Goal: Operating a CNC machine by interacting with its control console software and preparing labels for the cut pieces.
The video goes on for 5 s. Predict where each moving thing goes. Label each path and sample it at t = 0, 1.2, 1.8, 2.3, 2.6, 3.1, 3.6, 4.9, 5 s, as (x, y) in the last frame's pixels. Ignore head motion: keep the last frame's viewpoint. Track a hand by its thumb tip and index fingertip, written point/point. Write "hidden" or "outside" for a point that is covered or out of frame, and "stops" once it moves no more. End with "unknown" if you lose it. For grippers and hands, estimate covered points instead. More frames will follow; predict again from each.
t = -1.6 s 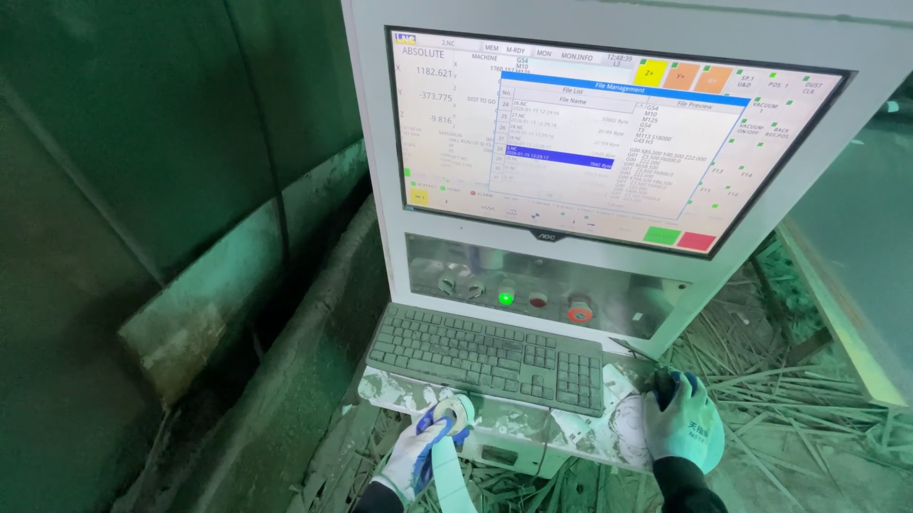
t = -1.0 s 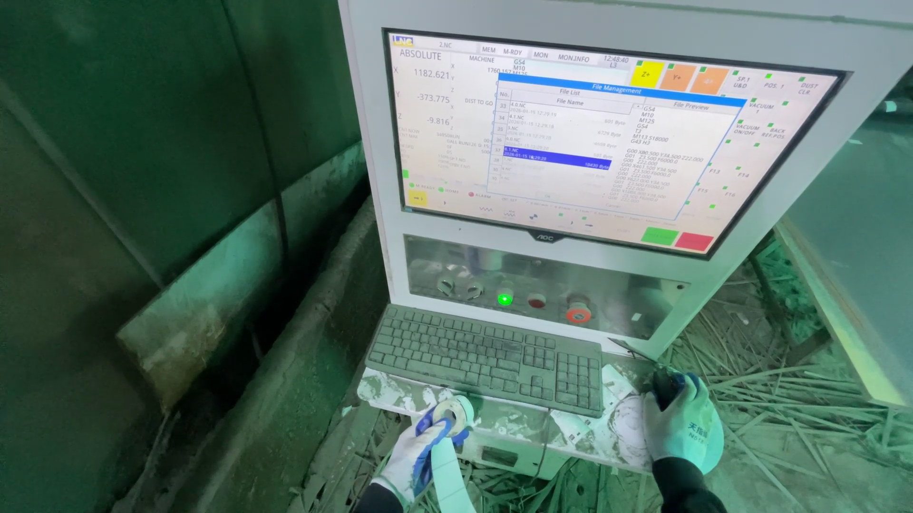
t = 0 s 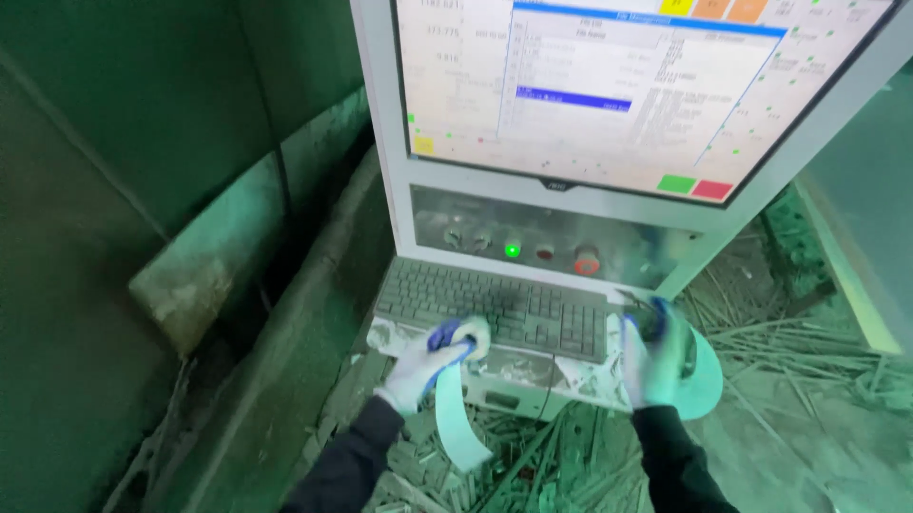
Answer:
roll of white labels: (469, 339) (598, 315) (592, 324) (587, 339) (577, 343) (563, 352) (569, 372) (565, 377) (566, 378)
short strip of printed labels: (456, 425) (496, 331) (490, 326) (486, 336) (480, 340) (476, 346) (492, 376) (501, 412) (502, 411)
left hand: (464, 347)/(464, 326) (474, 345)/(484, 285) (440, 325)/(459, 278) (449, 333)/(463, 284) (444, 335)/(458, 287) (442, 340)/(456, 294) (471, 374)/(487, 332) (529, 391)/(537, 375) (533, 394)/(540, 375)
right hand: (627, 309)/(649, 297) (577, 310)/(566, 297) (597, 303)/(571, 298) (584, 326)/(564, 305) (562, 330)/(550, 313) (560, 330)/(537, 331) (553, 343)/(546, 335) (541, 371)/(534, 347) (540, 372)/(534, 346)

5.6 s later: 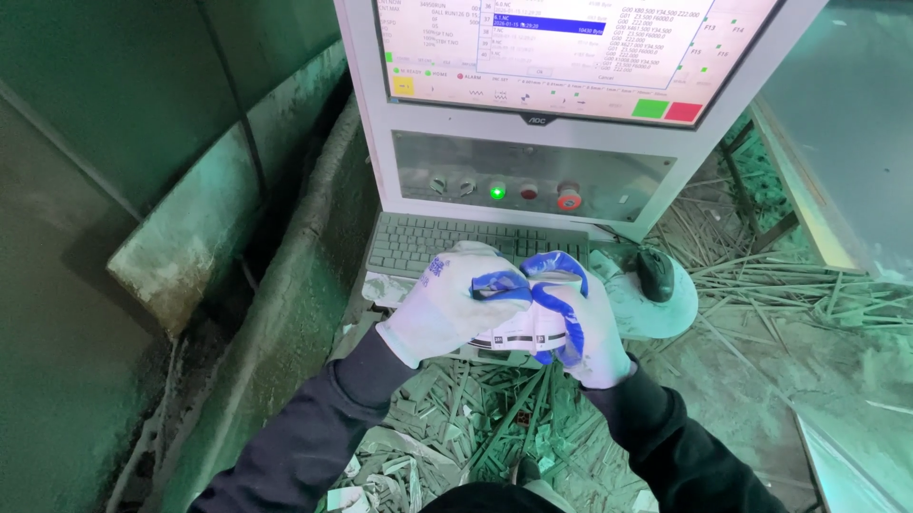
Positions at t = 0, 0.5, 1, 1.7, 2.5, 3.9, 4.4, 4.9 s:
roll of white labels: (553, 299) (551, 293) (549, 294) (557, 280) (610, 326) (586, 323) (522, 298) (517, 289)
short strip of printed labels: (502, 328) (500, 320) (486, 309) (462, 285) (482, 260) (431, 229) stops
left hand: (530, 314)/(530, 290) (522, 305)/(526, 281) (494, 302)/(503, 285) (456, 281)/(467, 269) (483, 248)/(486, 247) (492, 280)/(464, 245) (530, 333)/(525, 259) (525, 342)/(515, 268)
right hand: (531, 283)/(526, 270) (532, 279)/(524, 267) (536, 288)/(525, 259) (551, 264)/(544, 240) (609, 310)/(603, 292) (586, 305)/(574, 283) (527, 272)/(521, 262) (511, 300)/(514, 262)

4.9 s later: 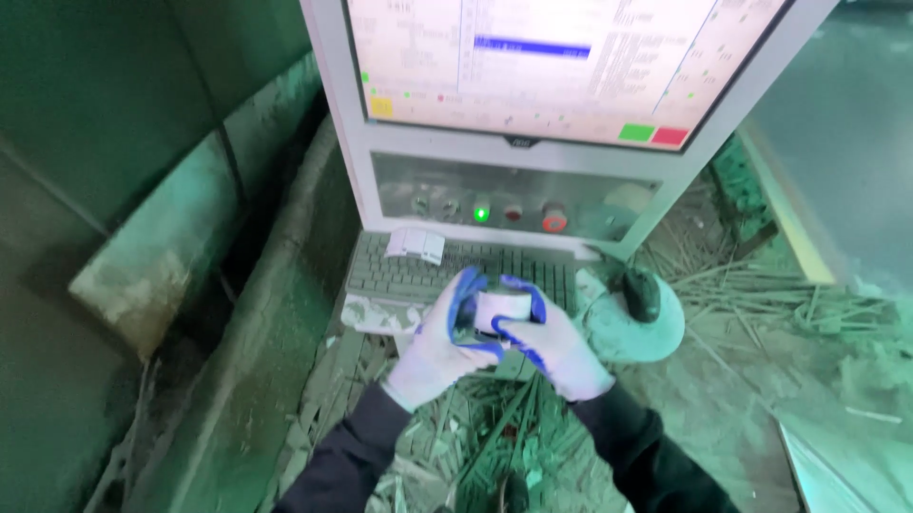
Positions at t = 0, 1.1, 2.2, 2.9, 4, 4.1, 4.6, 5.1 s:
roll of white labels: (502, 312) (435, 326) (431, 318) stops
left hand: (511, 370)/(500, 291) (441, 325)/(441, 311) (434, 313)/(437, 309) stops
right hand: (497, 324)/(499, 283) (609, 295)/(646, 269) (619, 288)/(645, 269) (618, 289)/(646, 268) (618, 286)/(643, 268) (618, 287)/(643, 267) (617, 286)/(644, 266) (617, 286)/(632, 268)

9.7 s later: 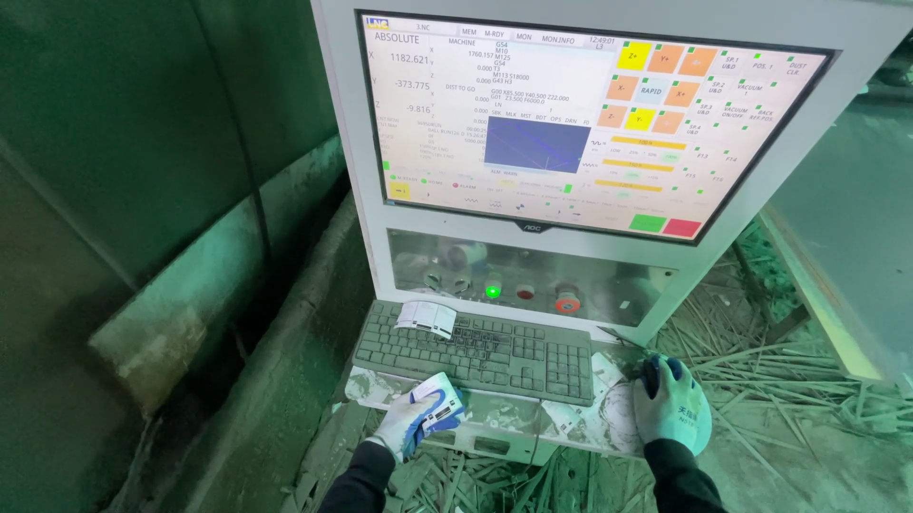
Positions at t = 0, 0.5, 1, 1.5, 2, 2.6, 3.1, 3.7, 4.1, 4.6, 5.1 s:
roll of white labels: (437, 399) (437, 400) (437, 399) (435, 399) (437, 400) (507, 348) (630, 371) stops
left hand: (438, 395)/(443, 387) (438, 396)/(445, 391) (437, 394)/(444, 391) (437, 394)/(444, 392) (437, 395)/(444, 390) (521, 369)/(509, 338) (634, 393)/(628, 358) (633, 394)/(614, 339) (409, 330)/(405, 330) (401, 317)/(410, 315) (415, 314)/(425, 312)

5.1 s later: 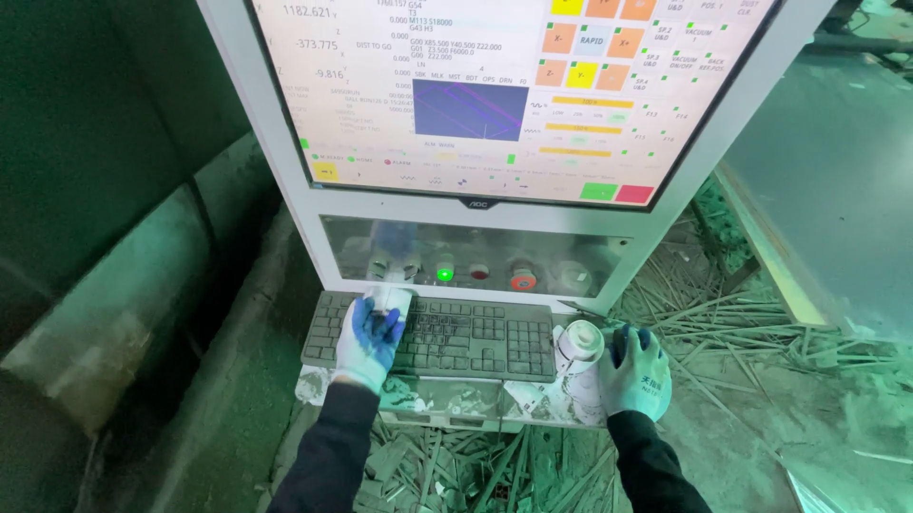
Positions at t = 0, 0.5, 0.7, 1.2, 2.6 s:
short strip of printed labels: (388, 304) (578, 397) (643, 408) (784, 474) outside
left hand: (362, 302)/(374, 299) (548, 398)/(560, 384) (639, 435)/(647, 408) (819, 469)/(812, 442) outside
right hand: (601, 349)/(630, 331) (636, 399)/(644, 360) (686, 426)/(672, 408) (806, 496)/(791, 489) outside

